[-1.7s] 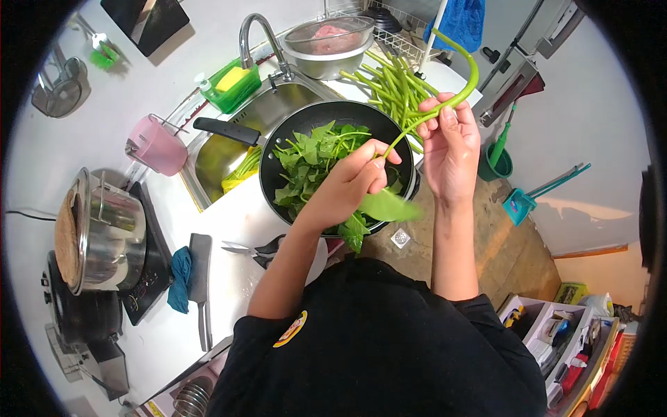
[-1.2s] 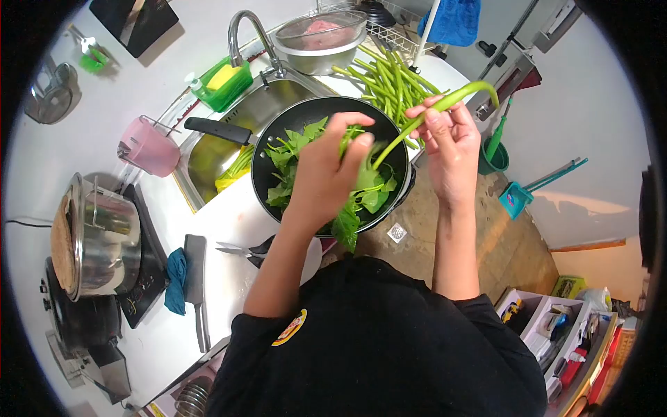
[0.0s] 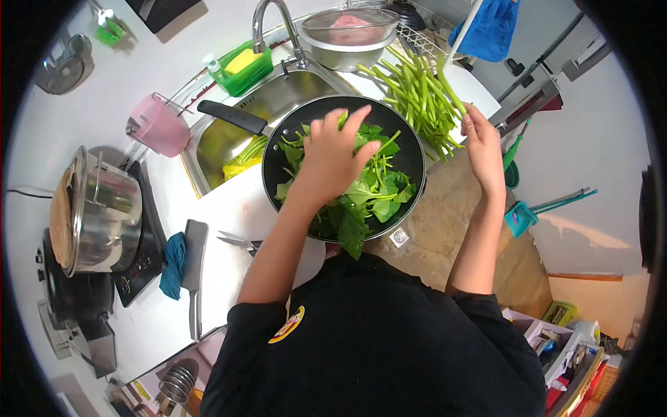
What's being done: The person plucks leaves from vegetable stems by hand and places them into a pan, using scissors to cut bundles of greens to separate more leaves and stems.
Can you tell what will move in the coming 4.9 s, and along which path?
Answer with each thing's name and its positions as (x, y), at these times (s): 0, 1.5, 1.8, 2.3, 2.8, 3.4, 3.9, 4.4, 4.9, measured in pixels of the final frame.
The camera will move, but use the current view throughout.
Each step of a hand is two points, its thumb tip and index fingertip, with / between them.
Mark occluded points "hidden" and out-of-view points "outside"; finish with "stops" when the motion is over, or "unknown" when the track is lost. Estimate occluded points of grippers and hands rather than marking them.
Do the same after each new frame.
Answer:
yellow plastic bag: (240, 169) (265, 165) (245, 156) (216, 187) (215, 199) (207, 229) (232, 279) (200, 292) (200, 292)
bundle of leafy greens: (251, 150) (260, 146) (245, 123) (176, 182) (190, 213) (186, 233) (204, 275) (200, 277) (185, 285)
black-handled scissors: (246, 245) (246, 245) (246, 245) (258, 245) (268, 253) (318, 279) (304, 322) (293, 314) (274, 311)
left hand: (365, 139)/(361, 110) (246, 171)/(240, 168) (230, 150)/(226, 154) (190, 226)/(198, 227) (232, 243)/(240, 234) (244, 262)/(235, 249) (278, 297)/(249, 279) (277, 305)/(247, 277) (230, 296)/(227, 290)
right hand: (465, 115)/(461, 104) (524, 201)/(525, 193) (515, 185)/(516, 175) (267, 275)/(257, 265) (280, 261)/(279, 247) (332, 300)/(344, 292) (319, 341)/(326, 344) (298, 327)/(317, 340) (274, 327)/(296, 329)

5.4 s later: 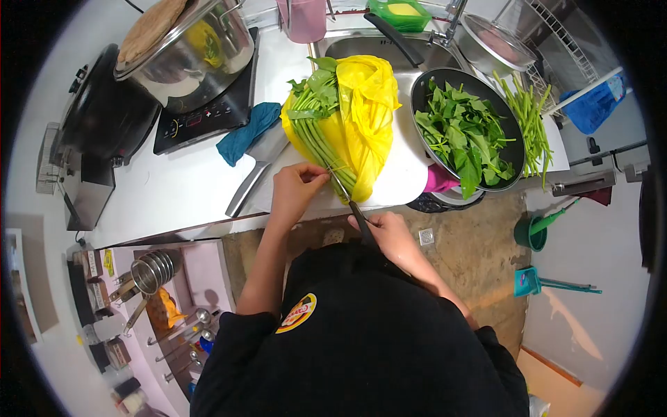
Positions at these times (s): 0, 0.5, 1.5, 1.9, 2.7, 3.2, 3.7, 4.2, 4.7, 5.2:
yellow plastic bag: (357, 118) (357, 118) (357, 118) (357, 118) (341, 93) (350, 95) stops
bundle of leafy greens: (313, 120) (315, 128) (315, 128) (315, 128) (299, 111) (310, 97) stops
black-handled scissors: (355, 211) (355, 211) (385, 170) (378, 168) (465, 182) stops
long green vegetable stem: hidden hidden (280, 115) (244, 102) (121, 134) (73, 269) (401, 203) (534, 177) (543, 223) (572, 281)
left hand: (323, 177)/(320, 173) (203, 157)/(199, 153) (247, 142)/(263, 158) (215, 148)/(225, 173) (65, 318)/(79, 310) (126, 327)/(135, 328) (404, 303)/(428, 307) (458, 212)/(471, 202) (469, 237)/(476, 230) (514, 276)/(514, 273)
right hand: (352, 220)/(371, 238) (355, 223)/(373, 238) (392, 188)/(405, 179) (374, 183)/(384, 165) (330, 158)/(328, 133) (328, 206)/(305, 183) (479, 182)/(463, 114) (519, 164)/(509, 158) (533, 230)/(521, 235) (582, 295)/(570, 286)

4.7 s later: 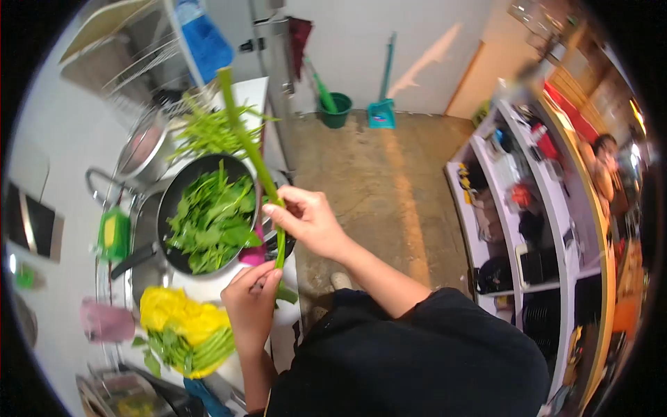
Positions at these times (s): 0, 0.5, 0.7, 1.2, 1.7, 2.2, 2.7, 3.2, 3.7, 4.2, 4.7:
long green vegetable stem: (267, 186) (338, 125) (334, 111) (276, 114) (214, 145) (198, 177) (155, 228) (151, 241) (149, 241) (158, 216) (214, 139)
thin green stem with a leaf: hidden hidden hidden hidden hidden hidden (233, 116) (213, 103) (226, 106) hidden hidden
left hand: (276, 272)/(271, 263) (324, 209)/(322, 206) (319, 194)/(321, 191) (259, 185)/(260, 183) (183, 220)/(186, 216) (182, 191)/(179, 183) (143, 231)/(158, 226) (137, 242)/(150, 235) (137, 243)/(150, 235) (141, 211)/(154, 198) (196, 180)/(202, 171)
right hand: (268, 208)/(276, 216) (349, 118)/(338, 136) (342, 103)/(334, 117) (277, 103)/(274, 118) (224, 133)/(226, 152) (206, 167)/(203, 185) (237, 124)/(240, 122) (236, 97)/(230, 102) (247, 113)/(246, 119) (208, 134)/(206, 144) (204, 129)/(203, 139)

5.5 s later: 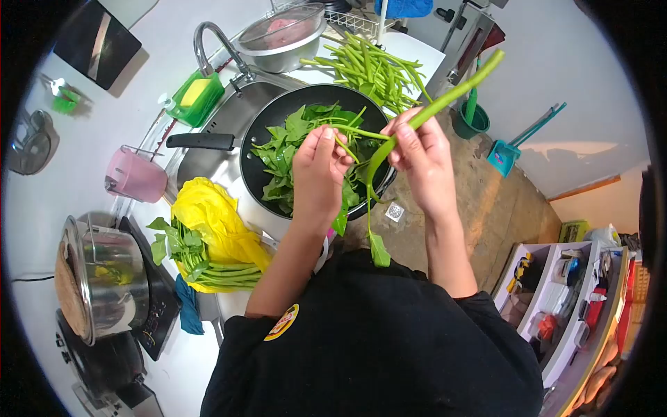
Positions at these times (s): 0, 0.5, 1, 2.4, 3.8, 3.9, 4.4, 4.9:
long green vegetable stem: (412, 125) (441, 124) (419, 127) (439, 131) (533, 170) (541, 181) (551, 198) (562, 190)
left hand: (330, 132)/(339, 134) (382, 201)/(393, 204) (375, 146)/(382, 137) (369, 176)/(370, 166) (426, 177)/(438, 169) (427, 187)/(437, 179) (446, 202)/(447, 200) (333, 116)/(331, 101)
right hand: (401, 123)/(396, 124) (433, 128)/(427, 129) (415, 124)/(409, 132) (482, 109)/(465, 109) (550, 163)/(541, 153) (559, 175)/(552, 165) (576, 205)/(568, 199) (568, 194)/(561, 186)

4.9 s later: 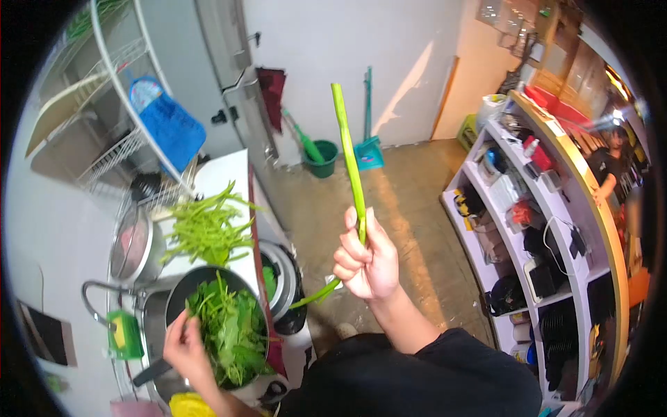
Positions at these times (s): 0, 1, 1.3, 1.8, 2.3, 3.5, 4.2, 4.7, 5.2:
long green vegetable stem: (361, 219) (258, 274) (264, 247) (248, 274) (226, 279) (196, 231) hidden hidden hidden
left hand: (191, 323)/(183, 313) (216, 338)/(219, 334) (189, 346)/(176, 336) (244, 325)/(242, 323) (235, 331)/(239, 338) (192, 362)/(189, 359) outside outside outside
right hand: (374, 209)/(353, 222) (272, 249)/(247, 269) (276, 227)/(252, 239) (252, 264)/(234, 275) (219, 311)/(209, 313) (199, 231)/(195, 213) outside outside outside

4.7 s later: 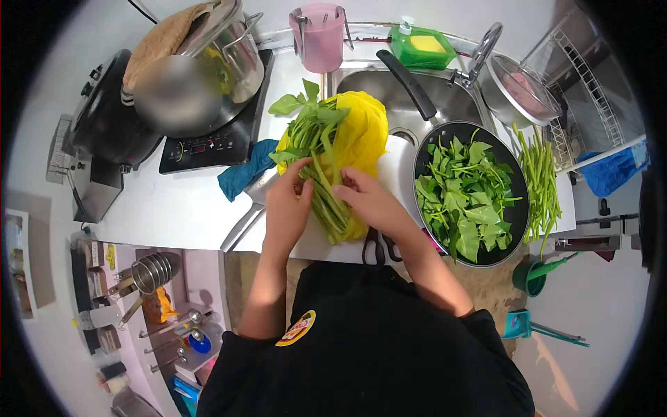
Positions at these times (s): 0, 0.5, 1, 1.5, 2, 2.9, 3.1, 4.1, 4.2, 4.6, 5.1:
bundle of leafy greens: (313, 151) (330, 145) stops
thick branching green stem: (328, 156) (347, 157) (208, 113) (423, 96) (543, 170) (566, 198) (576, 217) (560, 222) (559, 224) (569, 239) (539, 218)
left hand: (310, 185)/(308, 164) (306, 172)/(300, 143) (204, 89)/(218, 79) (435, 53)/(424, 79) (521, 212)/(521, 195) (505, 213)/(502, 206) (524, 207)/(521, 206) (518, 218)/(515, 226) (518, 218)/(515, 228) (532, 218)/(531, 214) (538, 221)/(534, 218)
right hand: (334, 189)/(337, 183) (356, 172)/(340, 172) (349, 176)/(358, 154) (509, 190)/(516, 170) (547, 203)/(543, 192) (563, 211)/(554, 198) (568, 225)/(563, 214) (559, 234)/(551, 224) (558, 236)/(551, 226) (565, 242)/(558, 234) (520, 232)/(518, 225)

